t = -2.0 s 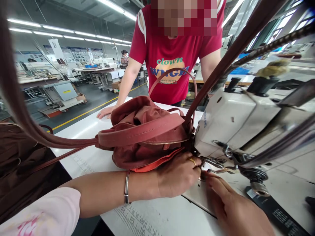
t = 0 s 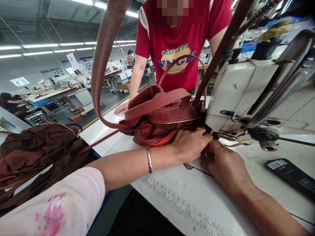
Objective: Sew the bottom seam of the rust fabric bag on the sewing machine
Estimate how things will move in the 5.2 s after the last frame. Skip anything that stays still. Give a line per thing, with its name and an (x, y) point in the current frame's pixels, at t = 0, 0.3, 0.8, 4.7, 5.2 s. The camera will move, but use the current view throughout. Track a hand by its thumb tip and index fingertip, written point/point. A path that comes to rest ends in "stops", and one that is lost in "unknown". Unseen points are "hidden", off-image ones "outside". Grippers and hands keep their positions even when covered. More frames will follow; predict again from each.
rust fabric bag with loop handles: (161, 118) (160, 117) (159, 119) (160, 122) (159, 125)
left hand: (202, 144)/(206, 141) (203, 148)/(199, 148) (208, 147)/(205, 147) (217, 157)/(210, 152) (211, 156)/(208, 158)
right hand: (214, 154)/(204, 149) (214, 157)/(203, 155) (229, 169)/(214, 162) unknown

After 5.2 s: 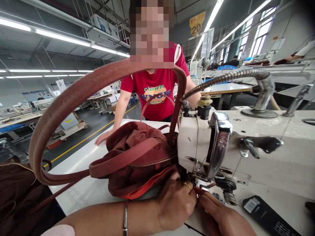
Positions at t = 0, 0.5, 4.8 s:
left hand: (191, 196)/(189, 198) (184, 194)/(188, 186) (189, 202)/(190, 201)

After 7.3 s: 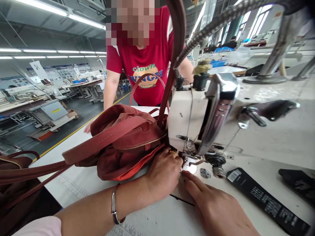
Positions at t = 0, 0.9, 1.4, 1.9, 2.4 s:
left hand: (176, 165)/(179, 169) (173, 162)/(179, 165) (180, 162)/(181, 164) (182, 165)/(182, 161) (177, 169)/(181, 171)

